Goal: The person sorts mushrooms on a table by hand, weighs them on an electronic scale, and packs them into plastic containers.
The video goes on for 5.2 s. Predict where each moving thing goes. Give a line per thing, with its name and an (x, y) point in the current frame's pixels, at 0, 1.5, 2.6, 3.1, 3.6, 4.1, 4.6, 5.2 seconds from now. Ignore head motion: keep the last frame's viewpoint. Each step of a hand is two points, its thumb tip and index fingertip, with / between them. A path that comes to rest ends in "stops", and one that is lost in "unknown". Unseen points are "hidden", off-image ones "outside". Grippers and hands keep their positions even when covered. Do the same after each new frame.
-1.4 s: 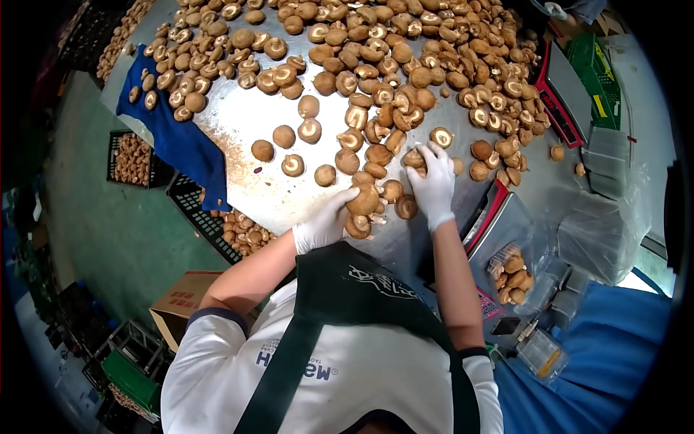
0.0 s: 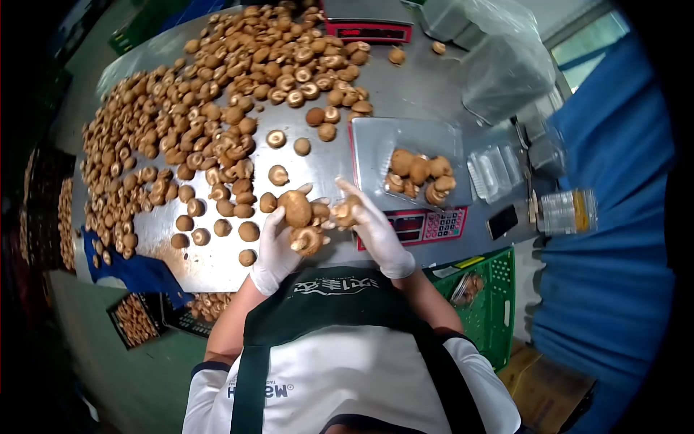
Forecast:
clear plastic clamshell container: (421, 176) (421, 176) (421, 176) (421, 176) (420, 175) (417, 181) (421, 246) (413, 192)
large brown mushroom: (294, 207) (403, 146) (317, 232) (316, 218) stops
brown mushroom with pale stem: (345, 214) (485, 214) (342, 260) (333, 237) stops
left hand: (280, 203)/(310, 188) (420, 142)/(420, 128) (319, 245)/(312, 218) (305, 208)/(292, 184) (383, 183)/(383, 181) (390, 212)/(385, 207) (379, 226)/(381, 220) (380, 233)/(380, 230)
right hand: (357, 203)/(341, 184) (489, 222)/(488, 206) (331, 275)/(327, 257) (476, 214)/(464, 214) (474, 178)/(470, 164) (458, 204)/(454, 210) (462, 224)/(465, 218) (448, 227)/(442, 223)

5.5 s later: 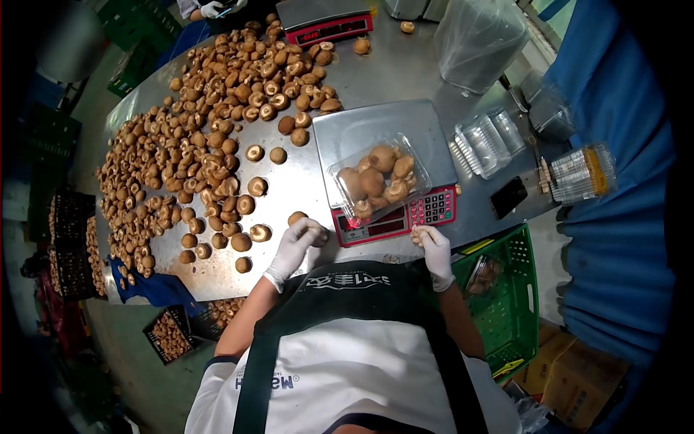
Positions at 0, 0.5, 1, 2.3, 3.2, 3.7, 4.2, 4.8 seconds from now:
clear plastic clamshell container: (377, 179) (377, 179) (515, 297) (499, 286) hidden hidden hidden hidden
clear plastic clamshell container: (490, 141) (490, 141) (490, 141) (490, 141) (490, 141) (486, 136) (515, 109) (335, 178)
large brown mushroom: (297, 219) (297, 219) (297, 219) (297, 219) (297, 219) (297, 219) (299, 216) (260, 220)
brown mushroom with pale stem: (317, 237) (317, 237) (317, 237) (317, 237) (317, 237) (317, 237) (317, 231) (280, 216)
left hand: (317, 230)/(321, 232) (343, 172)/(330, 152) (573, 215)/(566, 195) (597, 361)/(601, 364) (172, 203)/(187, 174) (249, 265)/(254, 257) (318, 243)/(307, 223) (238, 225)/(262, 208)
right hand: (420, 231)/(413, 227) (398, 236)/(394, 224) (505, 309)/(522, 313) (490, 282)/(479, 275) (493, 168)/(495, 156) (488, 151)/(490, 152) (509, 118)/(511, 119) (342, 222)/(330, 196)

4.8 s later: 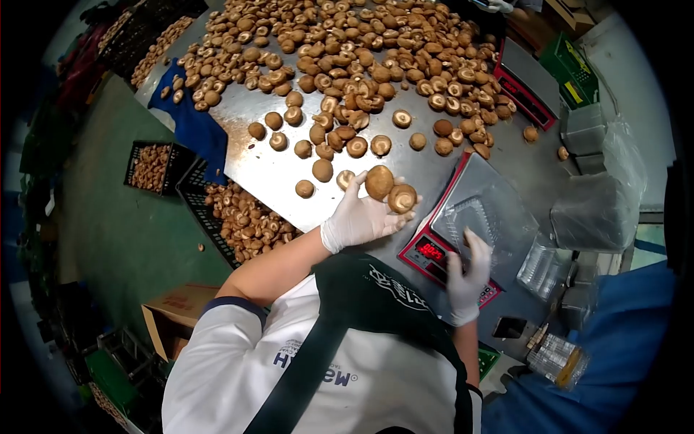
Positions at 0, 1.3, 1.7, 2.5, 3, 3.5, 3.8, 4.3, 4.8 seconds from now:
large brown mushroom: (380, 181) (481, 220) stops
brown mushroom with pale stem: (402, 197) (477, 234) stops
handful of brown mushrooms: hidden hidden hidden hidden (278, 132) (282, 133) (284, 140) (305, 154) (293, 151)
round brown mushroom: hidden hidden hidden (302, 108) (315, 112) (336, 121) (350, 122) (348, 139) hidden
left hand: (368, 169)/(404, 180) (276, 136)/(277, 131) (323, 146)/(325, 134) (244, 134)/(248, 132) (280, 133)/(280, 129) (273, 116)/(289, 123) (271, 125)/(288, 126) (303, 135)/(319, 136) (296, 148)/(300, 145)
right hand: (451, 255)/(467, 233) (333, 137)/(334, 123) (376, 134)/(366, 124) (305, 114)/(302, 97) (320, 105)/(317, 108) (347, 111)/(336, 114) (360, 117)/(346, 118) (357, 133)/(340, 131) (350, 120)/(353, 111)

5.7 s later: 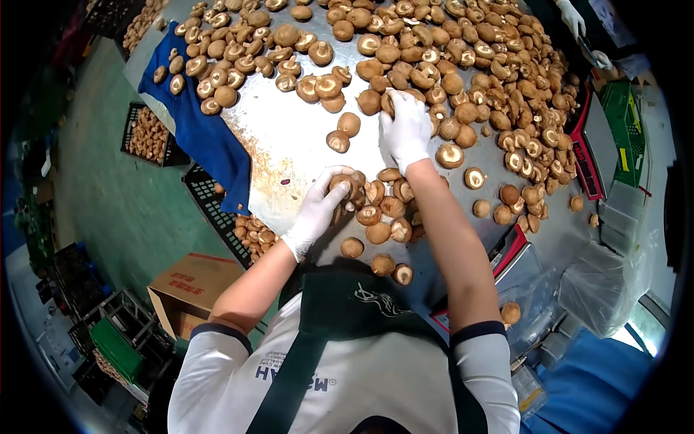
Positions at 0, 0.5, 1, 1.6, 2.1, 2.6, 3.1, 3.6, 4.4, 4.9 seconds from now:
handful of brown mushrooms: (347, 192) (341, 184) (309, 174) (313, 177) (318, 185) stops
left hand: (346, 186)/(352, 174) (333, 156)/(356, 161) (297, 153)/(316, 153) (305, 159)/(321, 159) (319, 179)/(327, 171) (321, 182)/(326, 168) (318, 178)/(326, 169) (315, 179)/(324, 170) stops
right hand: (383, 111)/(390, 92) (387, 84)/(391, 60) (379, 101)/(389, 110) (420, 109)/(411, 103) (393, 155)/(386, 147) (373, 122)/(374, 101) (338, 107)/(341, 94) (434, 84)/(438, 63) (432, 131)/(425, 119) (405, 203)/(405, 180)

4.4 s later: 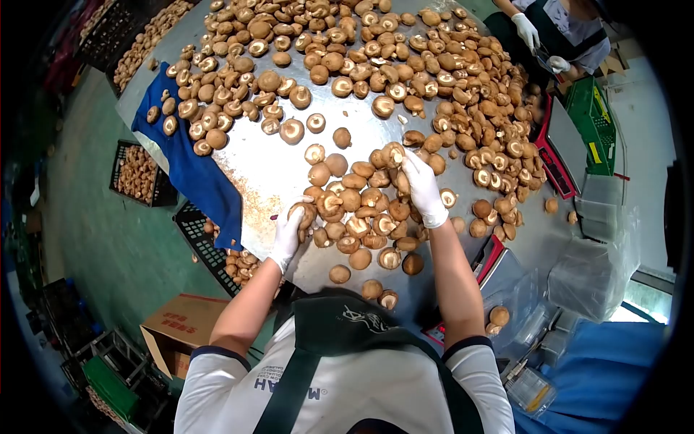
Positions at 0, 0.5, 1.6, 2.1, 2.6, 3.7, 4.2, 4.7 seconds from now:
handful of brown mushrooms: (303, 217) (303, 219) (303, 217) (302, 217) (348, 266) (342, 261) (330, 272) (313, 257)
left hand: (301, 210)/(309, 202) (300, 208)/(310, 201) (301, 207)/(310, 202) (302, 206)/(311, 200) (356, 284)/(359, 239) (328, 237)/(361, 248) (323, 252)/(347, 255) (297, 241)/(326, 244)
right hand: (401, 160)/(395, 150) (383, 226)/(382, 207) (422, 166)/(420, 148) (407, 189)/(413, 175) (363, 256)/(367, 263) (424, 212)/(414, 218) (359, 272)/(350, 251) (351, 188)/(356, 170)

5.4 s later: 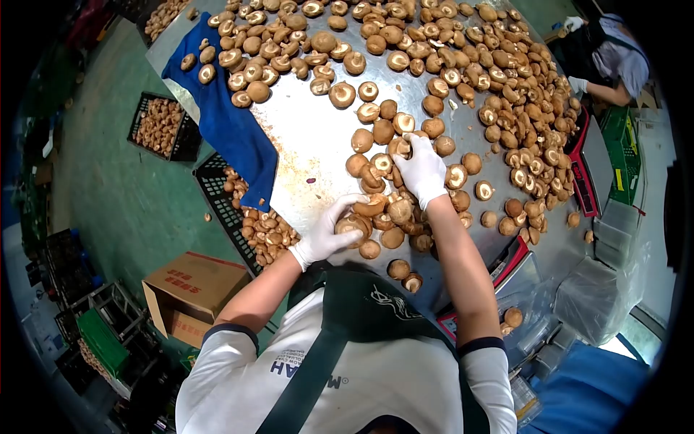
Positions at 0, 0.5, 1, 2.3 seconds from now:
handful of brown mushrooms: (358, 220) (362, 222) (376, 234) (525, 345)
few brown mushrooms: (402, 149) (421, 167) (431, 217) (528, 357)
left hand: (361, 235)/(365, 199) (365, 245)/(365, 204) (358, 233)/(387, 208) (516, 357)/(540, 334)
right hand: (396, 155)/(407, 138) (414, 169)/(419, 161) (437, 217)/(428, 185) (528, 360)/(543, 347)

